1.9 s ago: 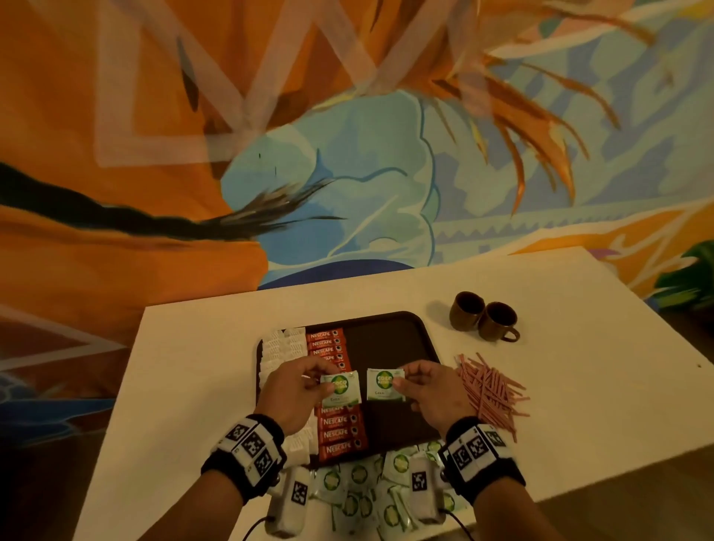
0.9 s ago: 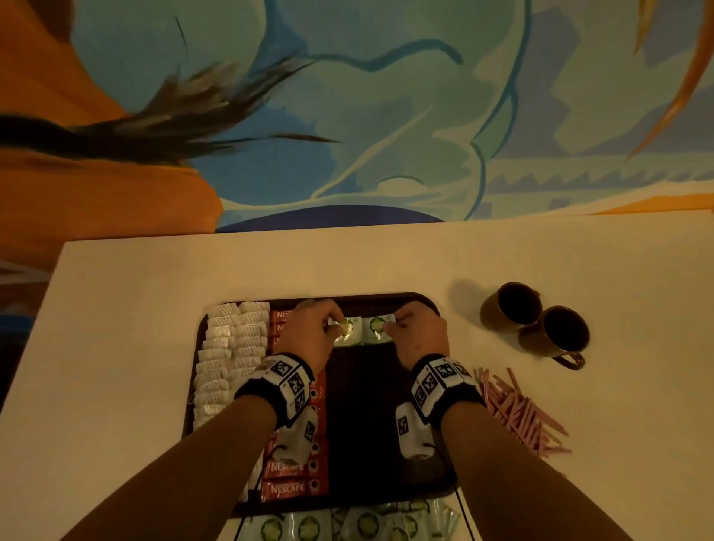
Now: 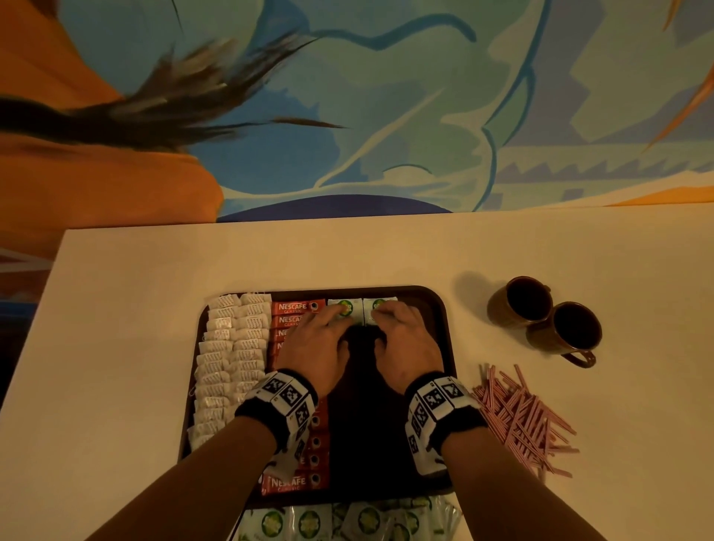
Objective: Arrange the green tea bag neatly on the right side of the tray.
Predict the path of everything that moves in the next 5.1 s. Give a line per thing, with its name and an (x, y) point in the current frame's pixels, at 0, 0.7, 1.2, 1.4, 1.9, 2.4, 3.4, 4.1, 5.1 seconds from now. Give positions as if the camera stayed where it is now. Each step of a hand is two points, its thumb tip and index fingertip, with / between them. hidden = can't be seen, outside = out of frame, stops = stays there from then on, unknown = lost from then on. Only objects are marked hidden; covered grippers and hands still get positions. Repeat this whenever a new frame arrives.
green tea bag: (271, 523) (271, 523) (271, 523) (271, 523) (275, 519) (276, 519) (268, 527) (331, 417) (347, 328)
green tea bag: (367, 521) (367, 521) (367, 521) (367, 521) (369, 520) (369, 521) (386, 518) (388, 416) (384, 326)
left hand: (343, 344)/(353, 317) (340, 345)/(348, 319) (315, 455)/(327, 436) (297, 510)/(310, 491) outside/(279, 518) outside/(277, 520) (260, 540)/(257, 529) (322, 415)/(334, 404) (339, 322)/(342, 312)
right hand: (381, 340)/(371, 314) (386, 335)/(383, 309) (403, 449)/(396, 432) (385, 511)/(379, 493) outside/(382, 505) (360, 539)/(377, 508) (373, 525)/(388, 529) (391, 420)/(398, 403) (396, 325)/(407, 311)

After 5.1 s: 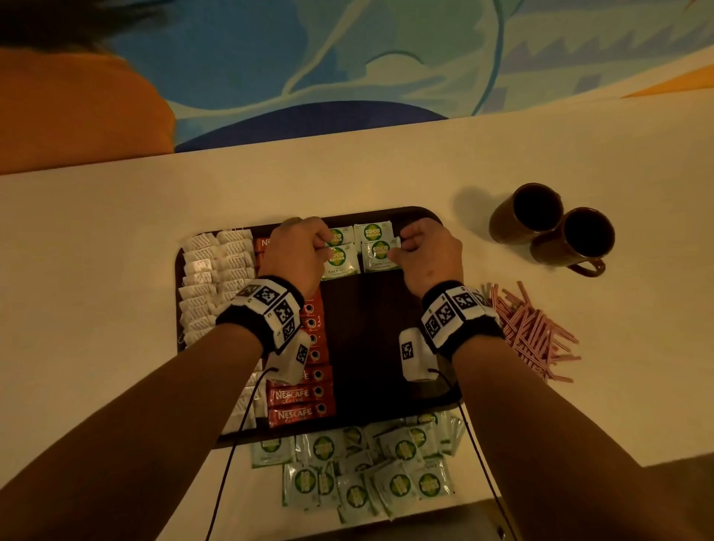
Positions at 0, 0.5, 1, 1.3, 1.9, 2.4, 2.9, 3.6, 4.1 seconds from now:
green tea bag: (399, 485) (399, 485) (399, 485) (399, 485) hidden hidden hidden (371, 453) (350, 352)
green tea bag: (404, 448) (404, 448) (404, 448) (404, 448) (404, 448) (404, 448) (399, 475) (414, 443) (414, 350)
left hand: (329, 253)/(332, 242) (328, 251)/(328, 240) (328, 250)/(327, 238) (325, 248)/(324, 239) (328, 349)/(328, 338) (378, 497)/(381, 464) (381, 495)/(384, 455) (363, 446)/(354, 442) (335, 347)/(327, 348)
right hand: (391, 251)/(402, 236) (387, 250)/(402, 234) (386, 248)/(401, 234) (388, 249)/(405, 235) (400, 346)/(408, 335) (403, 485)/(415, 475) (389, 499)/(416, 487) (421, 463)/(434, 467) (427, 359)/(430, 343)

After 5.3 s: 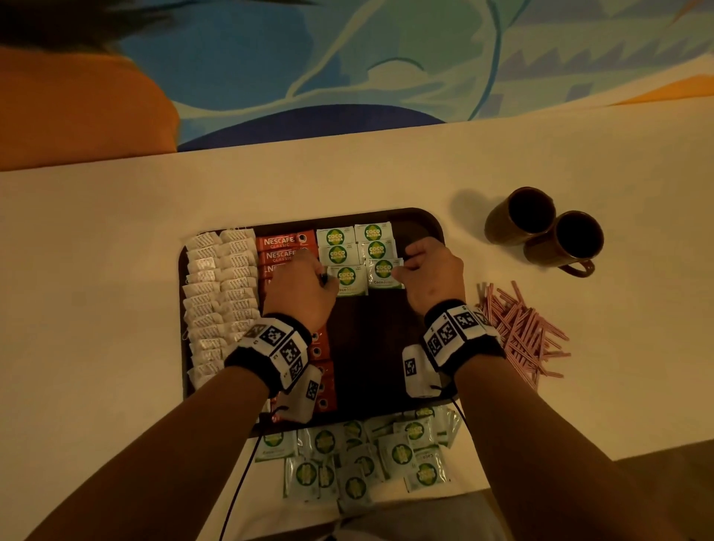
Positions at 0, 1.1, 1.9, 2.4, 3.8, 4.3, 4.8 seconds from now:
green tea bag: (355, 489) (355, 489) (355, 489) (355, 489) (355, 489) (355, 489) (358, 470)
left hand: (334, 274)/(320, 270) (346, 288)/(338, 257) (344, 290)/(339, 269) (346, 291)/(342, 267) (319, 351)/(329, 333) (353, 486)/(361, 461) (354, 501)/(372, 481)
right hand: (394, 268)/(407, 249) (394, 265)/(405, 249) (394, 265)/(405, 249) (394, 265)/(405, 249) (436, 352)/(442, 340) (417, 456)/(421, 446) (384, 456)/(413, 444)

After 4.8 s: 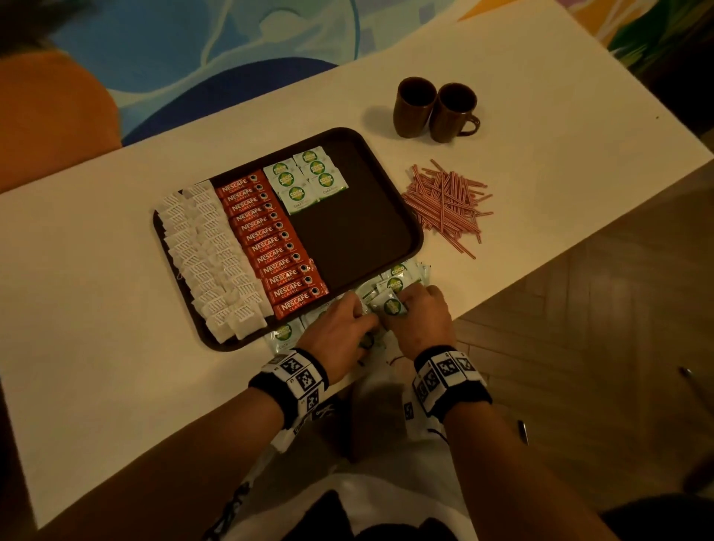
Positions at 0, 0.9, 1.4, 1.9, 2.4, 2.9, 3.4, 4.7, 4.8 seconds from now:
green tea bag: (360, 324) (351, 284) (312, 220) (312, 206) (307, 209) stops
green tea bag: (392, 306) (402, 247) (359, 205) (344, 195) (334, 197) stops
left hand: (365, 348)/(374, 328) (349, 281)/(345, 273) (306, 217)/(307, 207) (305, 200)/(303, 189) (299, 203)/(295, 191) (298, 202)/(289, 191) (304, 211)/(295, 199) (311, 289)/(309, 275) (326, 299)/(325, 284)
right hand: (377, 308)/(397, 296) (406, 250)/(414, 250) (359, 202)/(364, 188) (344, 189)/(351, 169) (337, 191)/(343, 166) (335, 191)/(344, 167) (329, 193)/(340, 173) (387, 268)/(390, 255) (401, 278)/(404, 266)

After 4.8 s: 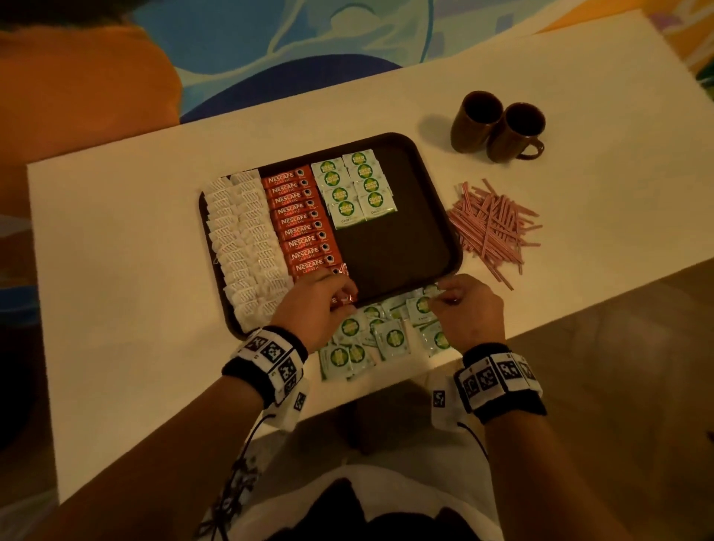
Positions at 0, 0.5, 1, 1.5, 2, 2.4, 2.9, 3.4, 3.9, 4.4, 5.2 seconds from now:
green tea bag: (393, 339) (393, 337) (397, 327) (358, 248) (352, 226) stops
green tea bag: (437, 339) (442, 336) (462, 323) (428, 260) (403, 228) (387, 221) (381, 218) stops
left hand: (354, 308)/(355, 294) (401, 350)/(390, 312) (397, 322)/(393, 313) (353, 246)/(351, 237) (347, 223)/(343, 215) (348, 226)/(344, 216) (343, 223)/(338, 212) (345, 226)/(340, 216) (343, 220)/(338, 211) (344, 246)/(341, 235) (353, 335)/(372, 311)
right hand: (433, 299)/(438, 288) (427, 342)/(455, 329) (458, 327)/(467, 319) (435, 268)/(440, 253) (402, 225)/(403, 213) (391, 215)/(393, 197) (387, 209)/(390, 188) (384, 210)/(387, 189) (386, 208)/(390, 188) (422, 234)/(425, 217) (417, 310)/(437, 282)

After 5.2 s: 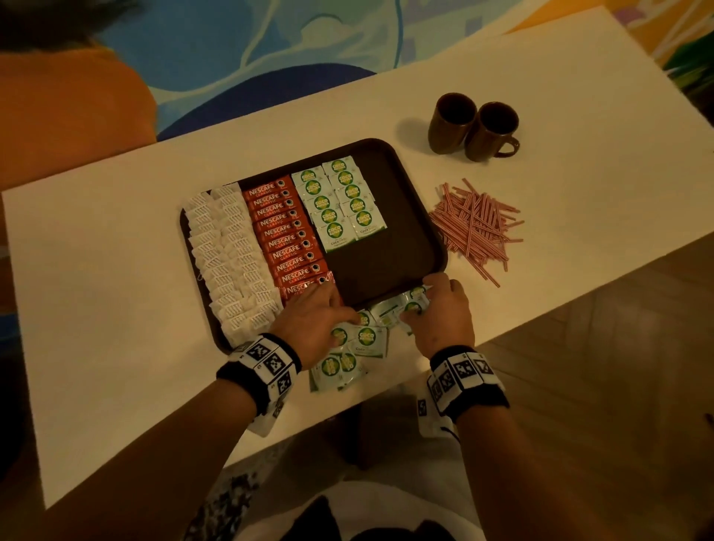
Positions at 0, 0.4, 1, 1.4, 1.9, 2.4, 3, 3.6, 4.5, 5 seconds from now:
green tea bag: (339, 337) (340, 346) (343, 303) (336, 258) (341, 245) (344, 247) (345, 248) (346, 246) stops
green tea bag: (413, 309) (420, 309) (427, 302) (396, 255) (386, 233) (378, 234) stops
left hand: (343, 342)/(360, 317) (346, 349)/(349, 327) (339, 301)/(338, 286) (331, 257)/(331, 240) (340, 249)/(333, 234) (342, 252)/(331, 235) (343, 256)/(336, 239) (341, 246)/(336, 228) (339, 243)/(338, 228) (335, 254)/(336, 240)
right hand: (406, 312)/(424, 283) (411, 314)/(431, 291) (419, 303)/(425, 295) (397, 255)/(402, 248) (384, 232)/(391, 223) (381, 232)/(390, 224) (374, 232)/(389, 223) (373, 232)/(387, 221) (371, 233)/(385, 221) (401, 233)/(406, 227)

